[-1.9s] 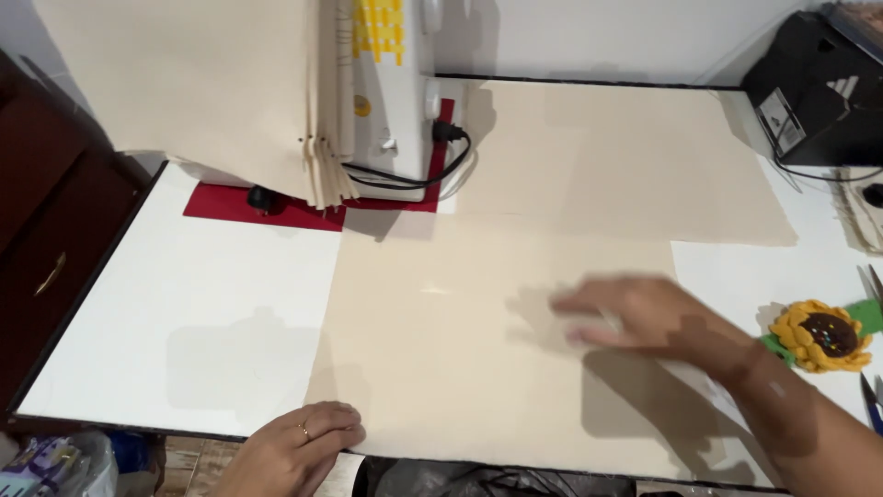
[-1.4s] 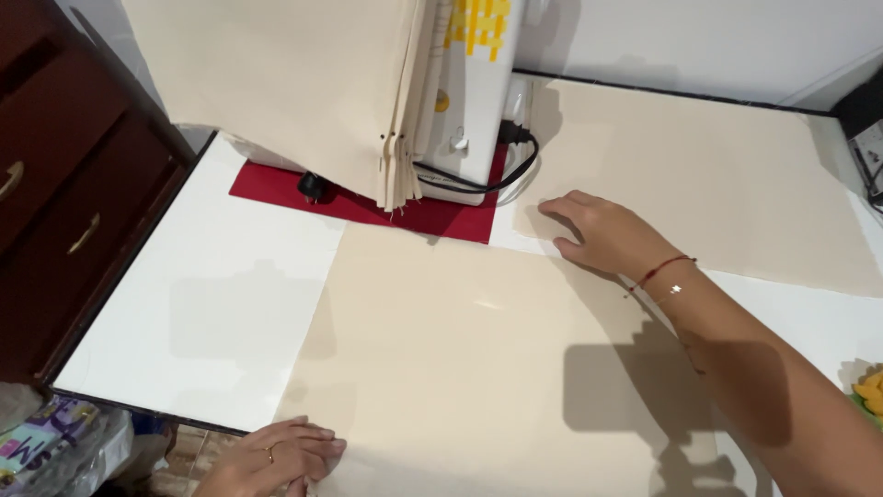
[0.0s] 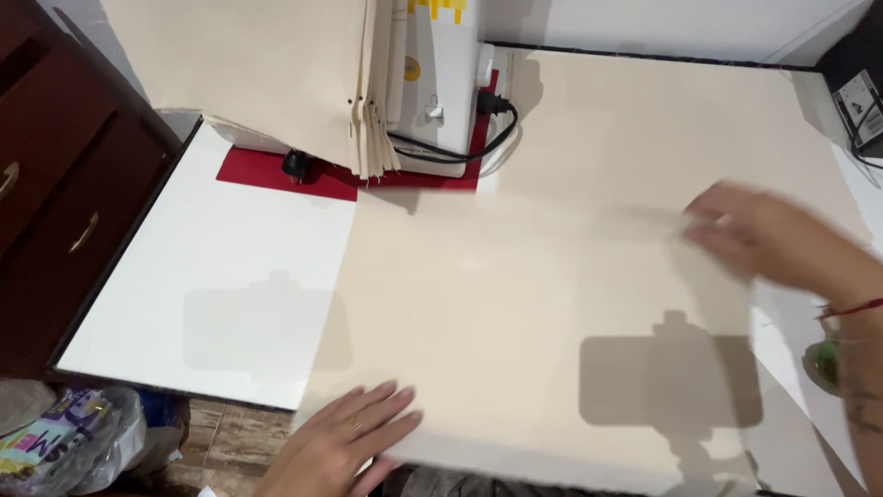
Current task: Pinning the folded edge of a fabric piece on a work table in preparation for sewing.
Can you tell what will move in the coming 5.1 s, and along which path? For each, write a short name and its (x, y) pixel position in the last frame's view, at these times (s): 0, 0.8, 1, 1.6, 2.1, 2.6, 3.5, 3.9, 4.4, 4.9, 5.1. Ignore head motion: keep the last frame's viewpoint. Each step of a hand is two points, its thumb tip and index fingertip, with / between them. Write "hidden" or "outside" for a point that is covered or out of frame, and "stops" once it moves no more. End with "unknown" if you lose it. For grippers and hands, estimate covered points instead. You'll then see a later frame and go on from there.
cream fabric piece: (545, 329) (605, 303) stops
left hand: (403, 459)/(422, 411) (375, 377)/(402, 346) (383, 375)/(401, 358) (361, 350)/(384, 336) (349, 347)/(377, 333) (347, 347)/(375, 334) (340, 350)/(371, 336) (338, 349)/(366, 336) stops
right hand: (693, 236)/(692, 223) (627, 387)/(608, 362) (654, 402)/(623, 356) outside outside outside outside outside outside outside outside

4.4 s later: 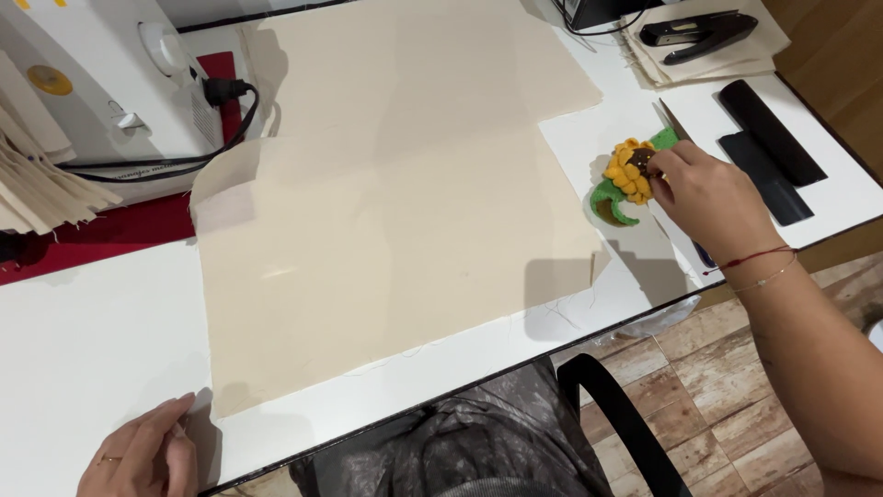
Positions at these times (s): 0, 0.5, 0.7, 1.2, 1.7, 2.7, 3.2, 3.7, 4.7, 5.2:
cream fabric piece: (389, 257) (389, 257) (389, 257) (389, 257) (389, 257) (396, 250) (402, 264) (405, 261) (423, 251) (366, 132)
yellow-headed pin: hidden hidden hidden hidden hidden hidden hidden (397, 272) (433, 264) (465, 264)
left hand: (158, 434)/(186, 402) (160, 432)/(186, 402) (159, 435)/(186, 402) (165, 433)/(187, 402) (209, 442)/(223, 414) (223, 445)/(234, 416) (217, 457)/(234, 435) (212, 457)/(231, 437) (353, 171)/(332, 153) (326, 45)/(304, 38)
right hand: (654, 176)/(661, 171) (649, 181)/(654, 164) (642, 176)/(641, 175) (674, 161)/(673, 156) (442, 238)/(436, 247) (394, 262)/(391, 246) (396, 273)/(405, 261) (404, 265)/(403, 255) (441, 271)/(434, 266) (432, 251)/(402, 215)

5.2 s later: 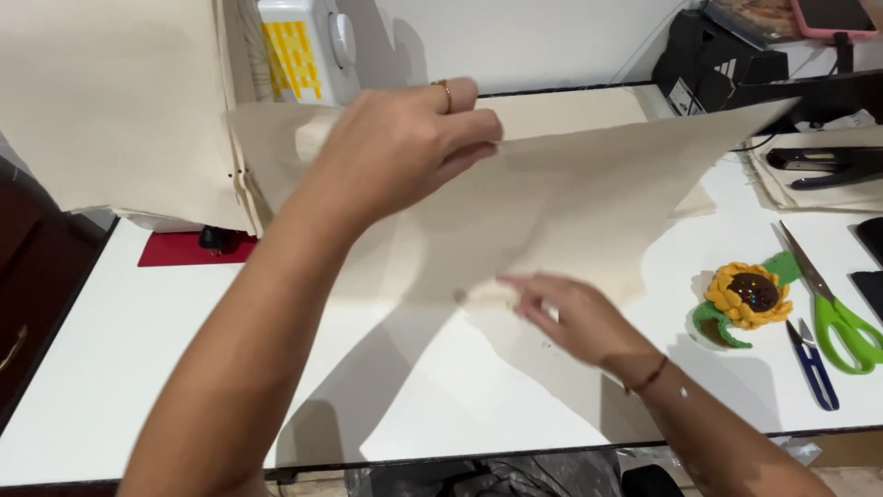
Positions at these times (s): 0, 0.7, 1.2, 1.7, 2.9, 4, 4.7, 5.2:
cream fabric piece: (490, 207) (481, 319) (476, 312) (476, 309) (444, 310) (438, 313) (437, 315) (447, 316)
yellow-headed pin: (548, 333) (600, 346) (535, 324) (482, 306) stops
left hand: (483, 149)/(470, 143) (437, 431)/(451, 404) (331, 418)/(336, 379) (310, 454)/(323, 414) (301, 429)/(298, 433) (292, 430)/(287, 425) (312, 466)/(301, 435) (355, 496)/(316, 432)
right hand: (519, 314)/(500, 277) (611, 368)/(596, 357) (480, 319)/(473, 302) (501, 328)/(488, 287) (345, 428)/(349, 429) (336, 426)/(346, 430) (338, 430)/(349, 427) (352, 430)/(364, 431)

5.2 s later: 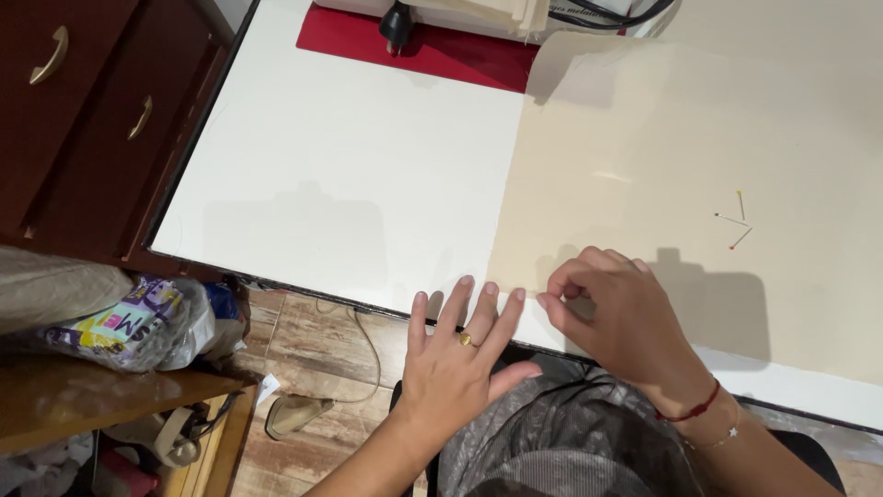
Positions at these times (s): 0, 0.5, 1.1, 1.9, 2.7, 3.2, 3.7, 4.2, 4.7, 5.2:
cream fabric piece: (711, 204) (715, 206) (724, 206) (752, 208) (767, 215) (760, 218) (759, 219) (751, 219) stops
left hand: (546, 370)/(519, 293) (574, 402)/(530, 298) (600, 413)/(564, 303) (635, 411)/(630, 316) (694, 429)/(669, 326) (707, 420)/(692, 332) (727, 414)/(726, 339) (754, 427)/(766, 350) (775, 429)/(804, 361) (830, 449)/(835, 367)
right hand: (546, 302)/(555, 305) (587, 313)/(595, 311) (622, 317)/(626, 316) (652, 327)/(677, 330) (712, 347)/(721, 341) (743, 354)/(759, 350) (765, 362)/(782, 358) (780, 363)/(806, 364) (813, 371)/(840, 372) (843, 376)/(873, 379)

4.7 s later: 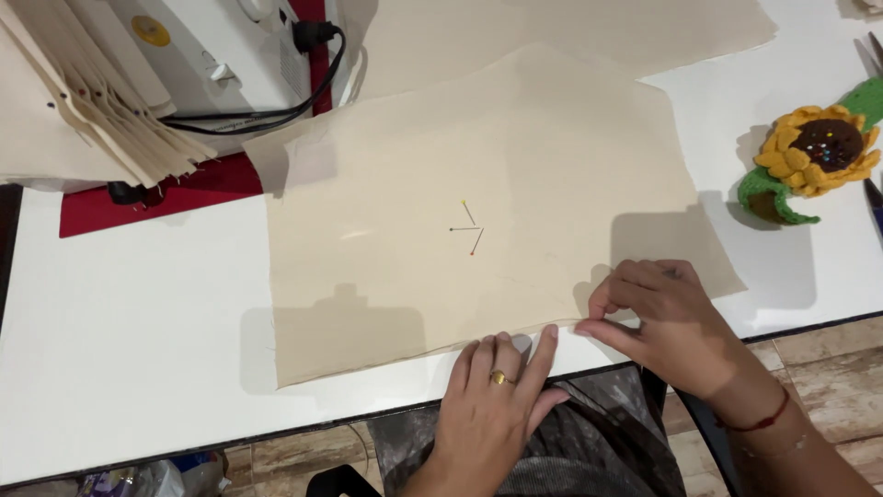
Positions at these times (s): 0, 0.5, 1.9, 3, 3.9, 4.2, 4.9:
cream fabric piece: (490, 215) (496, 218) (491, 225) (492, 226) (493, 226) (491, 232) (434, 251)
left hand: (569, 394)/(551, 329) (606, 395)/(577, 323) (672, 383)/(649, 307) (711, 381)/(698, 295) (729, 367)/(720, 286) (735, 376)/(715, 288) (341, 453)/(334, 430)
right hand: (581, 326)/(600, 318) (607, 319)/(631, 311) (682, 308)/(696, 296) (724, 291)/(734, 287) (754, 300)/(748, 276) (762, 295)/(747, 286) (389, 435)/(359, 424)

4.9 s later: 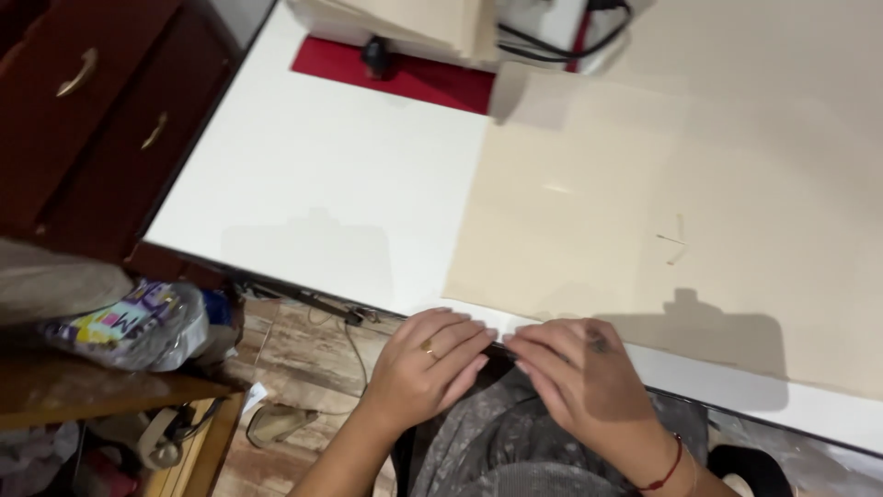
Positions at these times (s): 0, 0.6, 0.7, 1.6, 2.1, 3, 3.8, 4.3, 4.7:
cream fabric piece: (669, 224) (656, 221) (657, 220) (649, 217) (651, 218) (650, 220) (678, 221) (686, 231) (686, 228)
yellow-headed pin: (680, 225) (680, 225) (680, 225) (680, 225) (680, 225) (680, 225) (680, 225) (601, 235) (533, 243)
left hand: (485, 357)/(493, 334) (463, 311)/(463, 304) (453, 303)/(458, 308) (461, 284)/(449, 287) (456, 274)/(437, 279) (490, 345)/(472, 283) (504, 394)/(539, 297) (505, 394)/(540, 300) (504, 395)/(544, 303)
right hand: (524, 366)/(507, 342) (501, 325)/(496, 306) (501, 317)/(497, 306) (489, 308)/(496, 304) (491, 295)/(505, 305) (515, 302)/(528, 312) (596, 306)/(598, 307) (683, 212)/(675, 233) (544, 244)/(534, 240)

